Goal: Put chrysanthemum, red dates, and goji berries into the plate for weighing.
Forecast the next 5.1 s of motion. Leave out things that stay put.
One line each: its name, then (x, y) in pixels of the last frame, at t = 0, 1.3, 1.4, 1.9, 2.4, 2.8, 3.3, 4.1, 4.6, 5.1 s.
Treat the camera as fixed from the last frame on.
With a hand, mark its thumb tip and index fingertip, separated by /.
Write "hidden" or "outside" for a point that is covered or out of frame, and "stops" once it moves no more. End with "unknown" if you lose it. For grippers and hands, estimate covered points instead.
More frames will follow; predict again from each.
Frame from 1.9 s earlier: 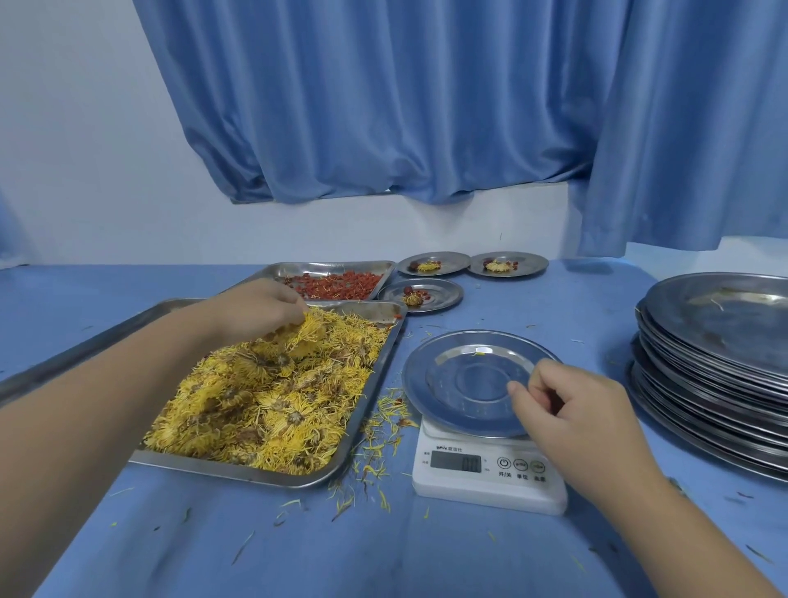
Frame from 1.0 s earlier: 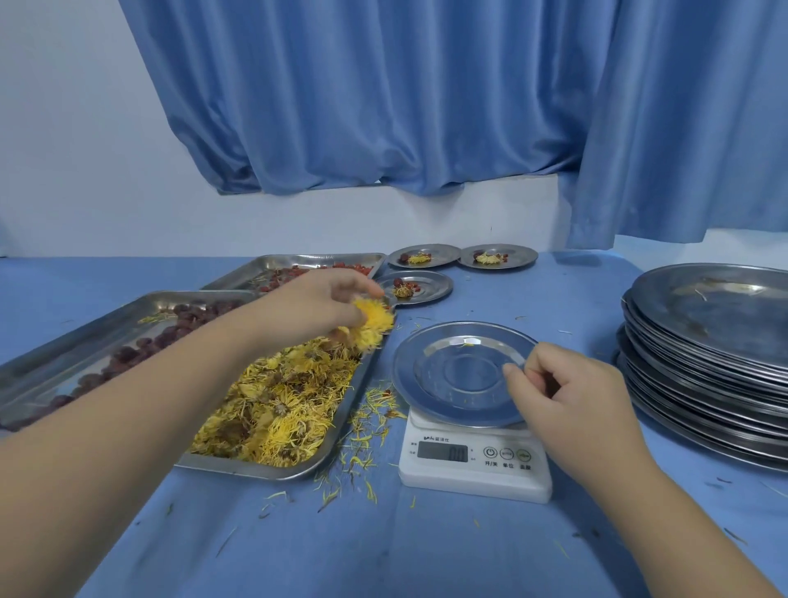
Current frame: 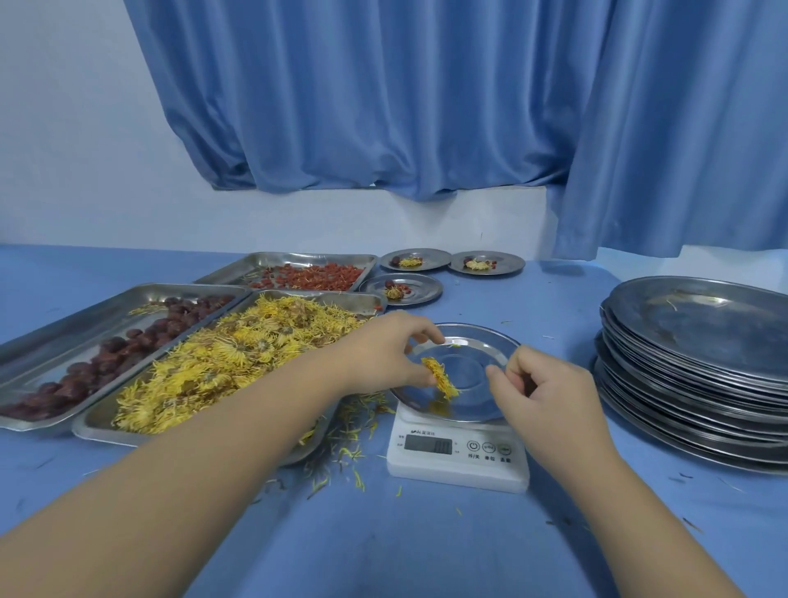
yellow dried chrysanthemum: (440, 376) (458, 368) stops
dried red date: hidden hidden hidden hidden hidden (225, 295) (411, 343) (416, 362) stops
left hand: (440, 379)/(447, 339) (315, 310)/(341, 299) (258, 278)/(281, 269) (135, 349)/(162, 346) (146, 350)/(160, 349) (244, 295)/(248, 295) (418, 348)/(429, 345) (315, 241)/(317, 249) (340, 289)/(345, 288) (325, 286)/(338, 289)
right hand: (492, 371)/(526, 395) (392, 394)/(429, 421) (350, 381)/(379, 403) (344, 394)/(347, 406) (343, 392)/(347, 405) (374, 357)/(375, 382) (513, 304)/(487, 326) (457, 274)/(456, 284) (457, 279)/(457, 288) (463, 274)/(464, 283)

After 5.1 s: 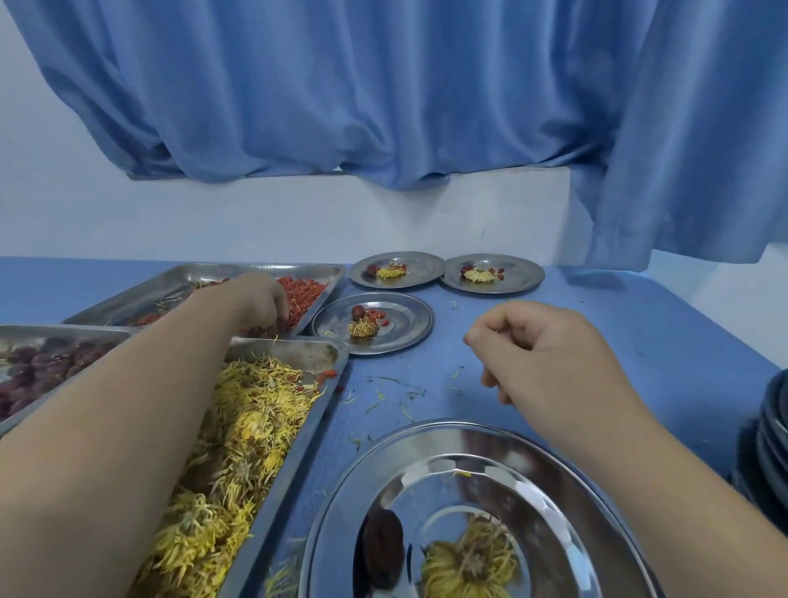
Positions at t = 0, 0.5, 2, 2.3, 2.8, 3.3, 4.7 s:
pinch of red goji berries: hidden (270, 306) (440, 435) (435, 479) (438, 505) stops
left hand: (261, 320)/(280, 325) (260, 305)/(278, 311) (447, 454)/(474, 435) (445, 431)/(480, 437) (397, 424)/(439, 405) (369, 419)/(401, 412) (405, 457)/(431, 442)
right hand: (473, 332)/(475, 351) (477, 329)/(473, 345) (491, 257)/(483, 282) (489, 259)/(484, 287) (456, 301)/(457, 332) (492, 401)/(480, 428) outside

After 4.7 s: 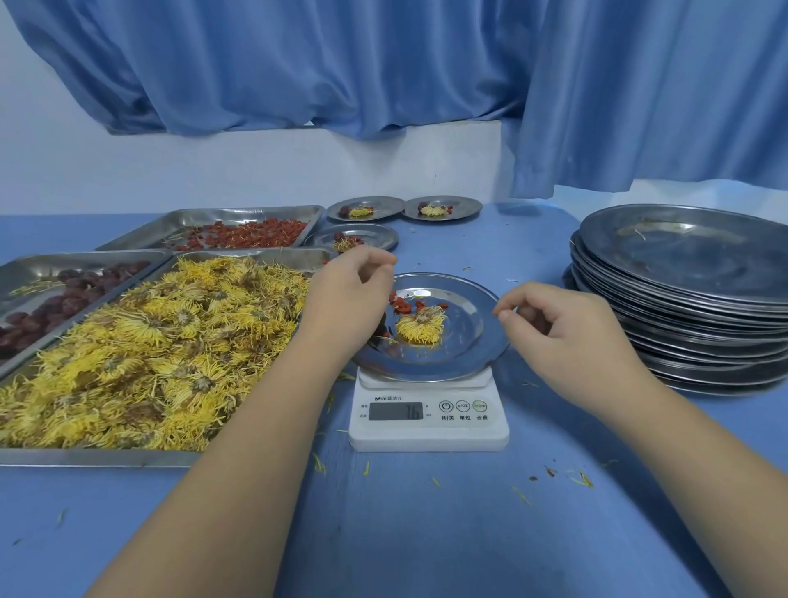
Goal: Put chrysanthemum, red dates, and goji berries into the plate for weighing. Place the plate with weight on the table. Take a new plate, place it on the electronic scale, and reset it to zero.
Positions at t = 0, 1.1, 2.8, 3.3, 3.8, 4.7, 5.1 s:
shiny round steel plate: (431, 325) (439, 301) (435, 237) (442, 237) stops
yellow dried chrysanthemum: (421, 325) (436, 300) (436, 237) stops
dried red date: hidden (393, 299) (414, 231) stops
pinch of red goji berries: (405, 305) (414, 285) (433, 228) (440, 228) stops
stained round steel plate: (692, 252) (692, 252) (692, 252) (692, 252) (692, 252) (684, 216) (536, 227)
left hand: (385, 261)/(398, 256) (301, 233)/(328, 232) (317, 227)/(358, 214) (408, 246)/(435, 250) (426, 264)/(462, 269) (402, 253)/(432, 253) (335, 233)/(350, 226)
right hand: (502, 315)/(497, 325) (511, 305)/(530, 296) (444, 238)/(447, 230) (590, 213)/(585, 210) (701, 298)/(672, 284) (773, 257)/(782, 243) (617, 249)/(628, 268)

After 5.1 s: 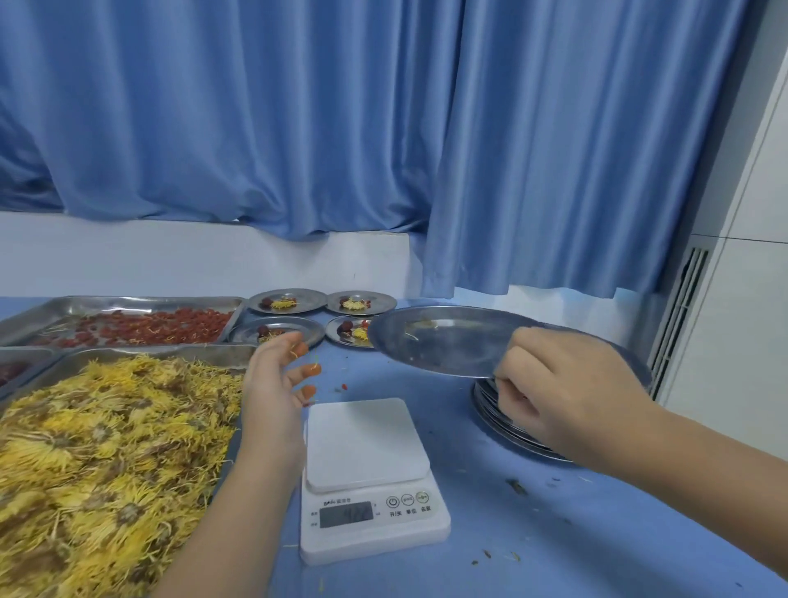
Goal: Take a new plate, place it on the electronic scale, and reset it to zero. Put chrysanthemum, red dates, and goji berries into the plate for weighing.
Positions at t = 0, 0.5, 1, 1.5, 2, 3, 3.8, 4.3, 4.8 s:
stained round steel plate: (458, 340) (365, 413) stops
yellow dried chrysanthemum: hidden hidden hidden hidden hidden hidden hidden (173, 372) (344, 371)
left hand: (286, 339)/(301, 333) (219, 351)/(233, 336) (231, 355)/(245, 340) (244, 347)/(259, 339) (308, 348)/(323, 342) (361, 413)/(373, 398) (201, 438)/(228, 402) (196, 356)/(204, 362) (347, 373)/(352, 367)
right hand: (515, 361)/(524, 374) (419, 445)/(425, 457) (435, 475)/(424, 471) (448, 489)/(500, 512) (436, 523)/(422, 488) (447, 493)/(484, 521) (407, 456)/(449, 490) (415, 452)/(454, 489) (419, 442)/(470, 474)

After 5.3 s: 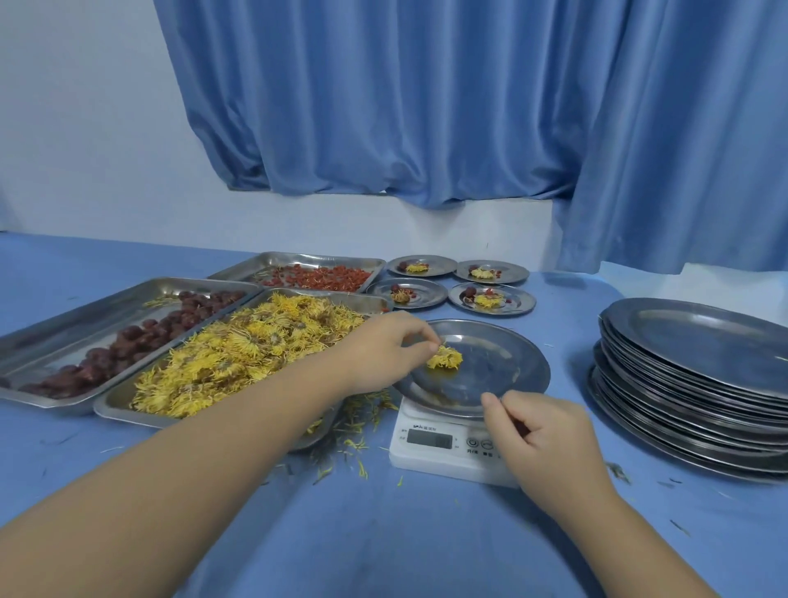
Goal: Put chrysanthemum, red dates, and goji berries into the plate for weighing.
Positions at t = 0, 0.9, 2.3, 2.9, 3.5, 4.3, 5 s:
dried red date: hidden hidden (376, 320) (418, 368) stops
left hand: (436, 341)/(442, 345) (169, 321)/(182, 321) (376, 330)/(389, 315) (412, 333)/(405, 324) (350, 273)/(351, 274) (348, 281)/(357, 287) (337, 286)/(346, 291)
right hand: (488, 396)/(530, 438) (311, 384)/(313, 399) (497, 305)/(481, 317) (500, 310)/(483, 325) (471, 266)/(458, 274) (473, 267)/(466, 276) (478, 267)/(469, 274)

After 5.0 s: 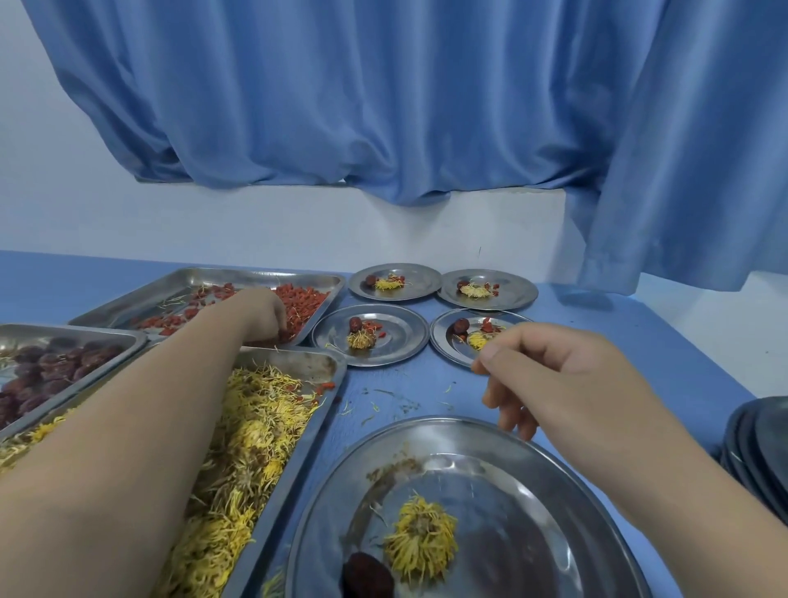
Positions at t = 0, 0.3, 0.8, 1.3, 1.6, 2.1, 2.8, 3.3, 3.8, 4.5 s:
stained round steel plate: (465, 543) (465, 543) (465, 543) (465, 543) (465, 543) (465, 543) (465, 543) (460, 553) (474, 531) (504, 342)
yellow dried chrysanthemum: (421, 538) (421, 538) (421, 538) (421, 538) (421, 538) (421, 538) (421, 538) (420, 537) (429, 508) (476, 330)
dried red date: (367, 577) (367, 577) (367, 577) (367, 577) (367, 577) (367, 577) (367, 577) (367, 578) (376, 545) (428, 331)
pinch of red goji berries: hidden hidden (276, 302) (314, 300) (411, 379) (507, 502) outside outside (543, 566) (560, 361)
left hand: (266, 327)/(281, 334) (282, 317)/(281, 312) (278, 317)/(276, 313) (320, 295)/(319, 293) (419, 371)/(422, 360) (545, 472)/(541, 488) (302, 458)/(330, 442) (265, 455)/(302, 455) (203, 443)/(270, 442) (265, 215)/(324, 216)
right hand: (489, 356)/(468, 367) (485, 351)/(471, 365) (484, 349)/(477, 369) (536, 306)/(521, 339) (637, 300)/(627, 349) outside outside outside outside (588, 399)/(623, 404)

